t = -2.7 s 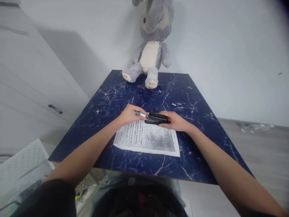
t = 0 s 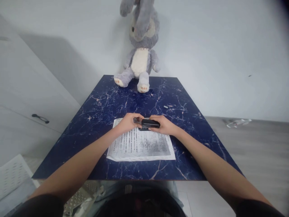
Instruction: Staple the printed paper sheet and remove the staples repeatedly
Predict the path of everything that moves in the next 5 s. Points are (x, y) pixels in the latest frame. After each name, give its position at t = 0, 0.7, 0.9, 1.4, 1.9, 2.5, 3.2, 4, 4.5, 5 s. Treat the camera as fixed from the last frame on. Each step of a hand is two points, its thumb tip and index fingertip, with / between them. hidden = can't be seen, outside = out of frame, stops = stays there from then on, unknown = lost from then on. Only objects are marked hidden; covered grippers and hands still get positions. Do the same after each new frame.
black stapler with orange button: (149, 124) (190, 129) (186, 113) (130, 106) (139, 115) (163, 114) (163, 114) (167, 110) (169, 111) (167, 113)
printed paper sheet: (141, 141) (191, 153) (189, 130) (135, 117) (124, 127) (142, 131) (139, 126) (138, 121) (136, 122) (137, 129)
left hand: (142, 126)/(145, 122) (133, 110)/(133, 112) (132, 110)/(133, 112) (106, 99)/(109, 102) (125, 106)/(130, 111) (140, 121)/(143, 114) (143, 115)/(145, 112) (140, 119)/(146, 115) (141, 119)/(147, 116) (145, 124)/(149, 123)
right hand: (149, 129)/(151, 126) (193, 126)/(188, 127) (186, 113)/(183, 113) (130, 106)/(128, 107) (144, 120)/(140, 116) (163, 116)/(165, 111) (166, 115)/(165, 110) (170, 112)/(167, 106) (171, 114)/(170, 105) (171, 115)/(166, 106)

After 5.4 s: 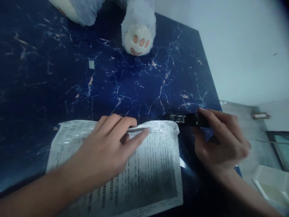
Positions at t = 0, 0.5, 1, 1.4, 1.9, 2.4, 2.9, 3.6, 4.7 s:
black stapler with orange button: (191, 119) (199, 123) (197, 126) (195, 129) (196, 133) (193, 133) (192, 134) (195, 134) (145, 153)
printed paper sheet: (115, 170) (115, 168) (112, 167) (111, 169) (110, 169) (109, 170) (107, 172) (108, 168) (131, 181)
left hand: (126, 138)/(148, 131) (124, 141)/(143, 127) (121, 140)/(140, 124) (120, 136)/(136, 122) (119, 135)/(137, 122) (118, 136)/(137, 125) (117, 133)/(132, 122) (117, 133)/(133, 124) (116, 136)/(134, 130)
right hand: (195, 124)/(199, 108) (204, 134)/(207, 118) (206, 137)/(200, 121) (203, 142)/(192, 129) (191, 149)/(190, 133) (192, 143)/(182, 130) (188, 144)/(177, 133) (174, 141)/(171, 128) (149, 199)/(141, 165)

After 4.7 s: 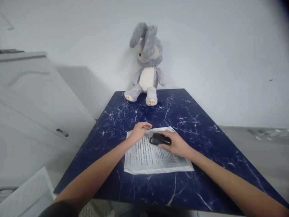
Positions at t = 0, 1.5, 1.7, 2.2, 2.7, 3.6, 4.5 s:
black stapler with orange button: (160, 140) (160, 135) (161, 135) (163, 138) (164, 138) (166, 139) (167, 139)
small silver staple strip: (137, 111) (137, 111) (137, 111) (138, 114) (138, 119) hidden hidden
left hand: (148, 130)/(154, 128) (159, 143)/(159, 140) (164, 150)/(161, 142) (136, 114)/(139, 113) (141, 122)/(139, 123) (151, 133)/(151, 132) (148, 134)/(151, 134)
right hand: (160, 144)/(156, 135) (163, 146)/(159, 137) (166, 147)/(161, 144) (178, 120)/(180, 117) (169, 135)/(166, 128) (164, 141)/(162, 134) (166, 139)/(163, 133)

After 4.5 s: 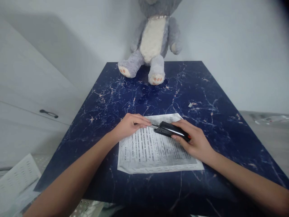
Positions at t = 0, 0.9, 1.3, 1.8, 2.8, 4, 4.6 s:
black stapler with orange button: (173, 131) (206, 154) (210, 115) (144, 107) (202, 125) (195, 134) (203, 135)
printed paper sheet: (157, 145) (188, 162) (204, 128) (139, 123) (149, 142) (145, 139) (145, 139)
left hand: (150, 127)/(154, 127) (138, 111)/(139, 114) (138, 111)/(137, 114) (118, 102)/(121, 106) (140, 121)/(144, 119) (157, 132)/(157, 123) (156, 132)/(159, 122)
right hand: (174, 135)/(170, 127) (218, 160)/(207, 154) (210, 116)/(205, 115) (146, 106)/(142, 107) (210, 130)/(205, 126) (189, 125)/(180, 124) (180, 128)/(180, 127)

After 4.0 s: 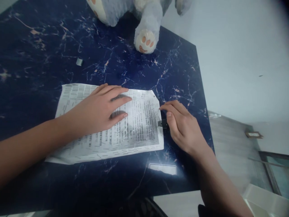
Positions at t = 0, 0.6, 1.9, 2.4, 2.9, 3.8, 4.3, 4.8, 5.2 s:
black stapler with orange button: (170, 123) (176, 124) (129, 118) (127, 97) (130, 98) (132, 114) (137, 112) stops
printed paper sheet: (111, 124) (110, 123) (119, 125) stops
small silver staple strip: (79, 62) (79, 62) (79, 62) (79, 62) (79, 62) (79, 62) (83, 62) (86, 62) (90, 61)
small silver staple strip: hidden hidden hidden hidden hidden hidden (157, 94) (168, 88) (163, 88)
left hand: (129, 116)/(132, 105) (129, 115)/(135, 104) (97, 66)/(117, 86) (84, 54)/(115, 81) (112, 85)/(120, 86) (122, 131)/(120, 121) (80, 66)/(84, 55) (73, 63)/(88, 61) (79, 58)/(82, 54)
right hand: (169, 113)/(159, 111) (157, 114)/(157, 113) (138, 150)/(120, 121) (134, 115)/(113, 102) (137, 111)/(117, 104) (121, 134)/(109, 128) (162, 96)/(158, 96) (170, 91)/(167, 87) (170, 92)/(163, 87)

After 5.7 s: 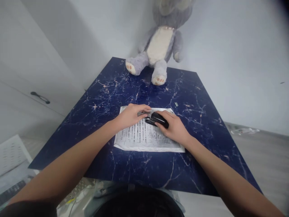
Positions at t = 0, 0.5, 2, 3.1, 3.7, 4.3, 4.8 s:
black stapler with orange button: (158, 120) (159, 121) (193, 130) (192, 134) (191, 135) (192, 135) (158, 130)
printed paper sheet: (149, 130) (149, 130) (143, 127) (143, 124) (140, 127) (144, 129) (154, 138)
left hand: (148, 116)/(153, 111) (148, 119)/(151, 119) (142, 108)/(142, 107) (141, 104)/(139, 107) (140, 106)/(138, 108) (144, 112)/(144, 107) (138, 109)/(148, 106)
right hand: (158, 123)/(154, 113) (158, 123)/(155, 115) (194, 130)/(189, 128) (193, 135)/(184, 132) (190, 136)/(182, 132) (195, 137)/(186, 129) (162, 135)/(162, 131)

